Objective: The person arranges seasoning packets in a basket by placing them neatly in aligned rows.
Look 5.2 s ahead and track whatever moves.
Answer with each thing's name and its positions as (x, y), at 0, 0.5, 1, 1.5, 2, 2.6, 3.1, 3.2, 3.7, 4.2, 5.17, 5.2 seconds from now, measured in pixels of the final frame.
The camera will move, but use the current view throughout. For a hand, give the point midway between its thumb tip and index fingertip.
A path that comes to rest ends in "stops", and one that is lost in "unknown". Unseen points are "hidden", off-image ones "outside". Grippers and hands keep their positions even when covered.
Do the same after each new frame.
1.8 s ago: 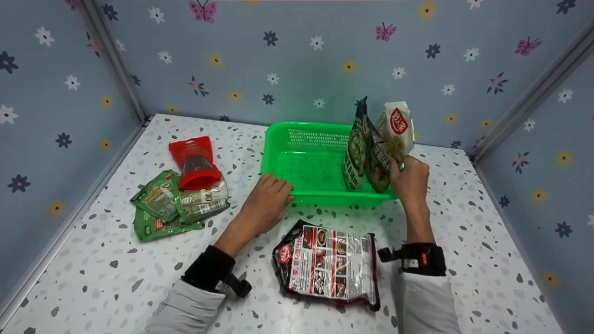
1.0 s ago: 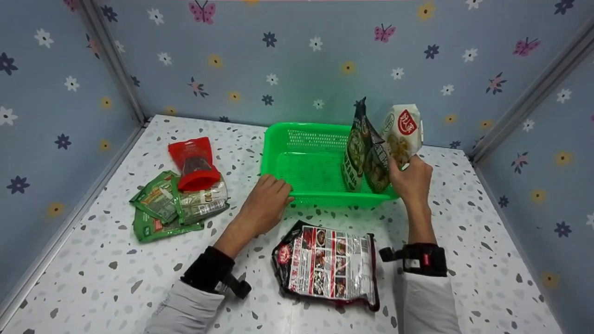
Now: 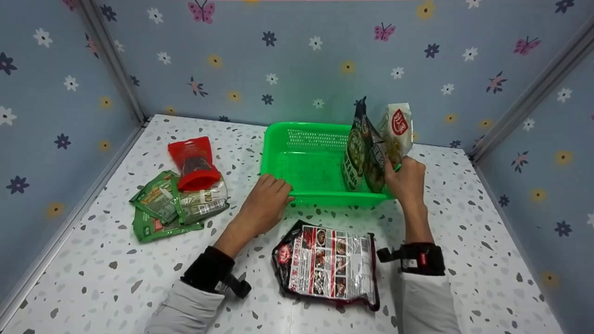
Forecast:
white and green mushroom soup seasoning packet: (391, 145) (393, 145) (391, 145) (394, 141) (452, 108) (381, 114) (344, 130) (344, 130) (340, 131) (340, 134) (388, 115) (395, 113)
left hand: (285, 191) (285, 191) (285, 192) (285, 192) (286, 192) (292, 174) (278, 159) (279, 159) (280, 163) (284, 160) (293, 176) (294, 177)
right hand: (382, 153) (383, 153) (381, 153) (391, 159) (428, 133) (378, 139) (347, 151) (347, 152) (344, 154) (345, 156) (390, 136) (396, 134)

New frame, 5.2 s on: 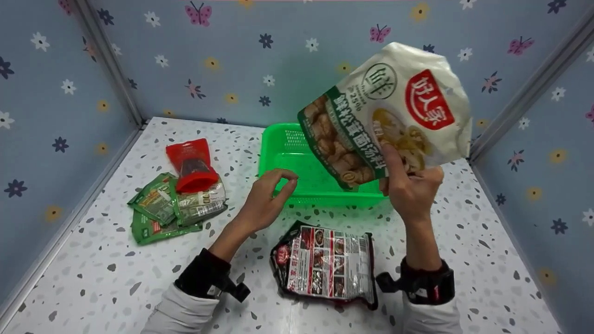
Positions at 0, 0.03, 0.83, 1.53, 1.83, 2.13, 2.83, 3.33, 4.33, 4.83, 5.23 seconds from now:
white and green mushroom soup seasoning packet: (383, 115) (391, 113) (498, 105) (442, 113) (411, 126) (393, 140) (384, 145) stops
left hand: (291, 177) (291, 178) (288, 191) stops
right hand: (385, 136) (391, 134) (476, 123) (430, 128) (403, 142) (387, 152) (376, 155) (375, 156) (408, 127) (395, 136) (332, 179)

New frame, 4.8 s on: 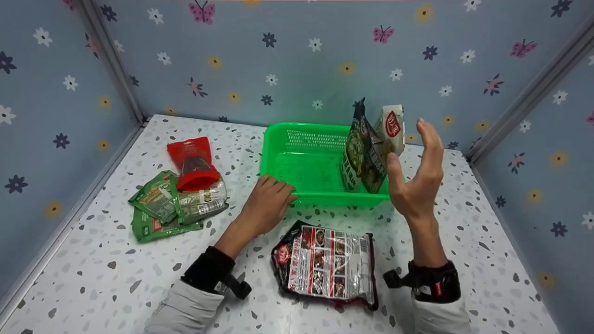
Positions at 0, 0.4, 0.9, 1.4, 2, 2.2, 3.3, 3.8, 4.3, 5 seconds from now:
black and red fish seasoning packet with silver back: (327, 263) (327, 263) (327, 263) (327, 263) (327, 264) (326, 261) (328, 238) (324, 225) (339, 211) (340, 196)
right hand: (398, 137) (334, 179) (288, 245) (283, 264) (283, 267) (286, 264) (321, 254) (319, 238) (348, 206) (357, 187)

